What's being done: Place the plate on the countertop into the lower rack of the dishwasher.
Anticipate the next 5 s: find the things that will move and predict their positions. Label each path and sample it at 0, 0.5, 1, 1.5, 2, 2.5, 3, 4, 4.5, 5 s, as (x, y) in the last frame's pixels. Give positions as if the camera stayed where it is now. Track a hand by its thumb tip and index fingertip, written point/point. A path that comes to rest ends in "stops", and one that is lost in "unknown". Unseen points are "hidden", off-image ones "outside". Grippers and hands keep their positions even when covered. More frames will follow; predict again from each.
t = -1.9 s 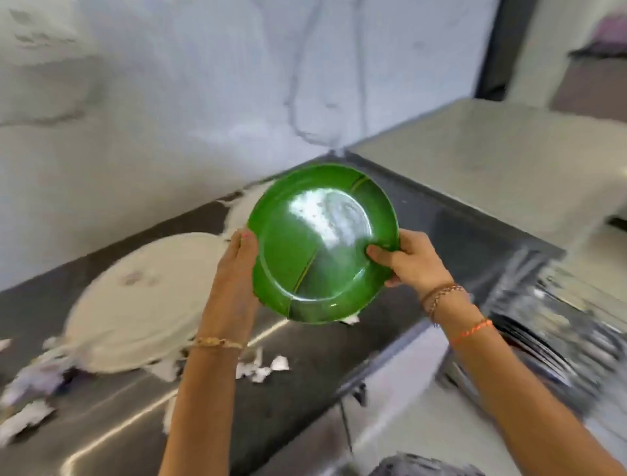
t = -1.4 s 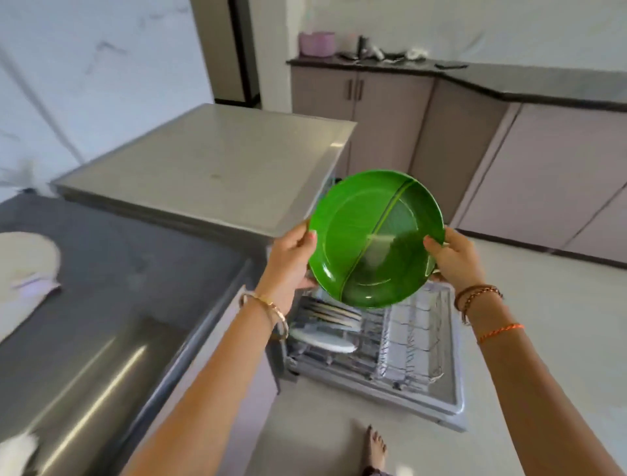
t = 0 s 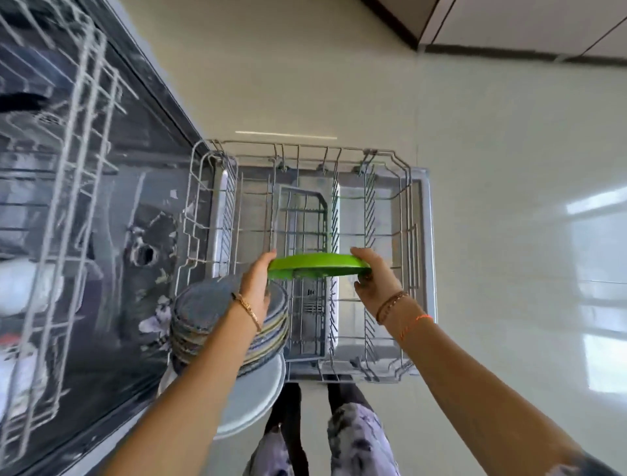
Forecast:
round green plate: (318, 266) (309, 256) (313, 260) (305, 262) (309, 262) (300, 264) (298, 258) (297, 243) (296, 246) (305, 251)
left hand: (278, 251)/(281, 258) (277, 238)/(276, 249) (280, 244)/(278, 256) (278, 252)/(279, 260) (283, 245)/(275, 255) (274, 245)/(269, 255) (257, 247)/(259, 248) (270, 258)/(257, 252) (263, 248)/(257, 246) (259, 252)/(271, 242)
right hand: (347, 251)/(355, 259) (333, 251)/(335, 253) (334, 250)/(339, 253) (324, 251)/(337, 252) (326, 250)/(334, 254) (320, 252)/(330, 255) (330, 249)/(336, 254) (333, 263)/(331, 259) (318, 262)/(316, 259) (339, 231)/(328, 245)

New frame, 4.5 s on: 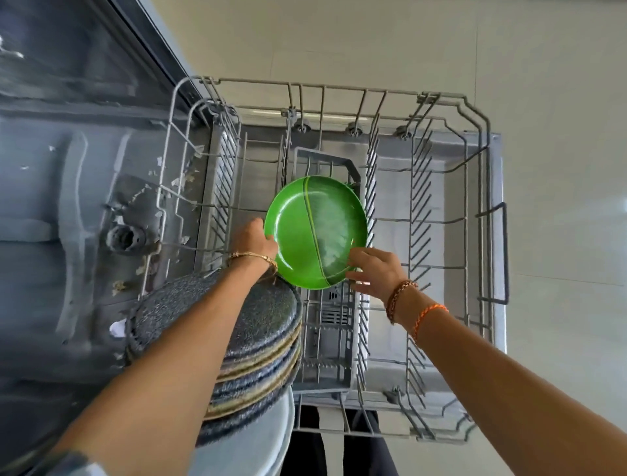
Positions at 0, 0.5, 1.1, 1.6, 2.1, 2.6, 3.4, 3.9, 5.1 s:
round green plate: (315, 233) (331, 239) (321, 282) (340, 283) (429, 353) (420, 386) (413, 394) (398, 391) outside
left hand: (268, 234)/(260, 231) (257, 239)/(275, 222) (254, 293)/(278, 266) (268, 298)/(302, 265) (328, 376)/(378, 333) (334, 401)/(390, 360) (339, 422)/(371, 371) (325, 392)/(355, 346) outside
right hand: (347, 257)/(344, 253) (386, 208)/(366, 232) (360, 266)/(363, 283) (381, 275)/(390, 292) (477, 339)/(491, 365) (461, 371)/(460, 377) (456, 377)/(464, 370) (435, 375)/(455, 374) outside

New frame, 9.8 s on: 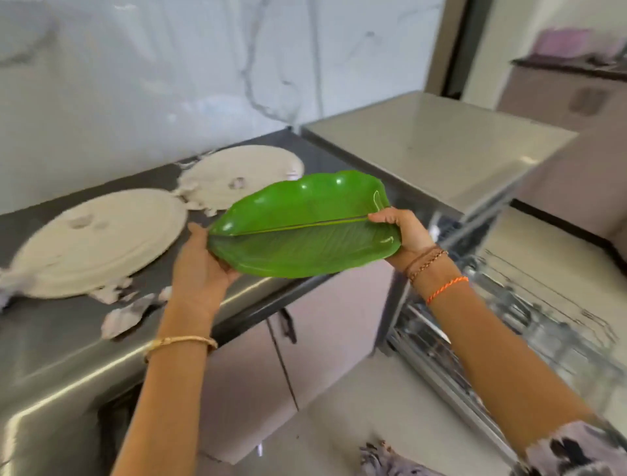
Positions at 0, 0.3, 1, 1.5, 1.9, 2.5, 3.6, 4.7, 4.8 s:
green leaf-shaped plate: (306, 226) (448, 254) (602, 330) (534, 375) (526, 374) (534, 370) (527, 372) (523, 376) (522, 376)
left hand: (194, 221)/(229, 221) (381, 227)/(395, 220) (534, 289)/(543, 288) (494, 346)/(494, 345) (494, 346)/(493, 346) (500, 348)/(507, 348) (506, 351)/(510, 358) (512, 367)/(507, 364) (515, 375)/(509, 364)
right hand: (368, 220)/(353, 213) (495, 270)/(493, 262) outside (569, 401)/(572, 400) (558, 406)/(559, 391) (563, 404)/(573, 391) (567, 401)/(563, 393) (529, 384)/(540, 391) (532, 386)/(543, 393)

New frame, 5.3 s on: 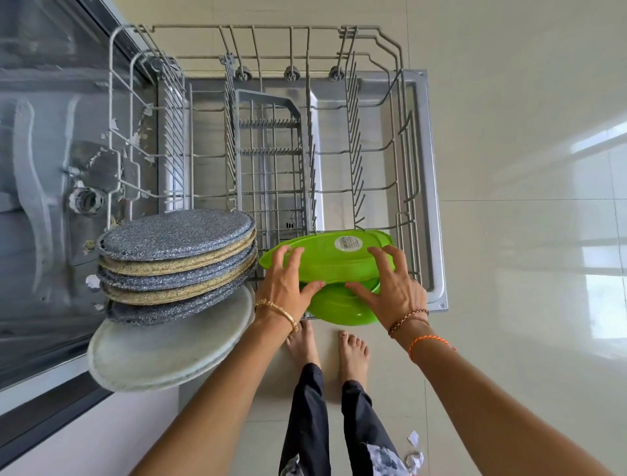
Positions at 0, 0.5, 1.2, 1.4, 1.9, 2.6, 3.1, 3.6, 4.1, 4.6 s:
left hand: (321, 274)/(301, 239) (323, 305)/(308, 279) unknown
right hand: (349, 277)/(369, 244) (383, 295)/(368, 283) unknown

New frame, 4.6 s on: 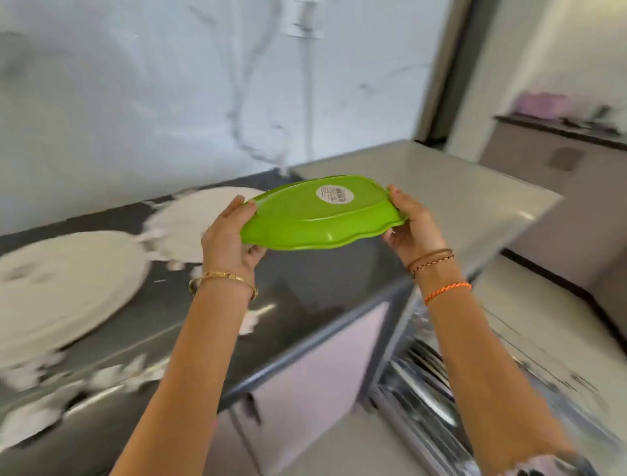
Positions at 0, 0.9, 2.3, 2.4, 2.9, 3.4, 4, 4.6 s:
green leaf-shaped plate: (322, 212) (611, 373) (540, 433) (540, 432) (546, 432) (549, 428) (560, 424) outside
left hand: (257, 206)/(249, 200) (550, 334)/(558, 327) (528, 413)/(511, 404) (527, 412)/(512, 406) (524, 409)/(517, 407) (529, 423)/(525, 411) (526, 412)/(524, 398) (517, 360)/(510, 364)
right hand: (385, 194)/(386, 190) outside (565, 454)/(563, 473) (564, 453)/(564, 472) (558, 449)/(572, 470) (566, 442)/(573, 454) (570, 444)/(570, 445) (576, 353)/(563, 363)

